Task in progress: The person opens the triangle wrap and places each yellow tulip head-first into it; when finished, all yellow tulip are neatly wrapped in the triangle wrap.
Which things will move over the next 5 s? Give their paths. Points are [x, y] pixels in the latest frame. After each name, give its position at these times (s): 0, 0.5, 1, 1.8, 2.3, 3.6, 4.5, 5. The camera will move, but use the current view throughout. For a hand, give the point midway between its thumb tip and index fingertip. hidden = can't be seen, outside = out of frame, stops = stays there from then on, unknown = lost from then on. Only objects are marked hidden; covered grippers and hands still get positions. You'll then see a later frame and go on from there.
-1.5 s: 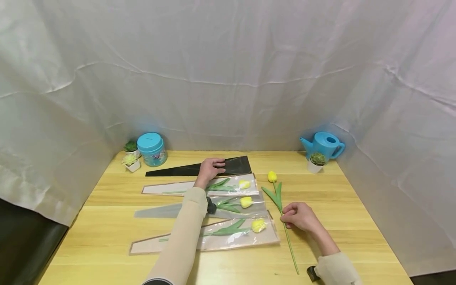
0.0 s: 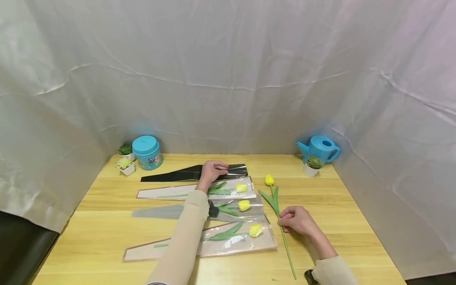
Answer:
yellow tulip: [279, 216] [279, 216] [279, 216] [279, 216] [282, 216] [283, 162] [285, 154] [269, 157]
right hand: [281, 222] [281, 221] [281, 222] [281, 221] [283, 219] [282, 163] [283, 153] [267, 157]

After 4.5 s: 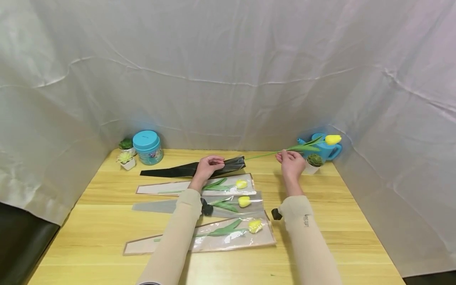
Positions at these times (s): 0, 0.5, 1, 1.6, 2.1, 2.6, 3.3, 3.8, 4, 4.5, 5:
yellow tulip: [286, 151] [269, 154] [270, 156] [294, 154] [281, 158] [260, 162] [252, 167] [248, 171] stops
left hand: [225, 162] [227, 163] [229, 163] [228, 163] [229, 163] [231, 164] [232, 166] stops
right hand: [284, 150] [268, 155] [268, 156] [289, 152] [277, 158] [260, 162] [252, 168] [266, 164] [280, 158] [279, 161] [281, 168]

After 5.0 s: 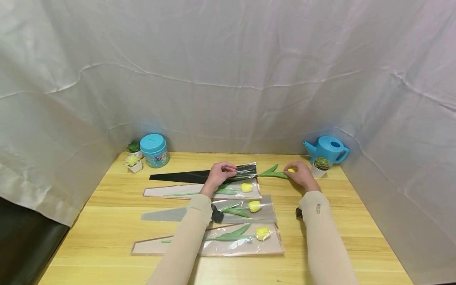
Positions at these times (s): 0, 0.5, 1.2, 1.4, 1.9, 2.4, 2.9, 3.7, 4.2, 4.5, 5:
yellow tulip: [255, 176] [256, 173] [246, 172] [243, 173] [238, 173] [232, 173] [230, 175] [227, 177] [226, 176] [222, 176] [220, 176]
right hand: [286, 171] [287, 170] [277, 169] [275, 169] [269, 171] [263, 172] [263, 171] [269, 175] [268, 170] [264, 170] [261, 170]

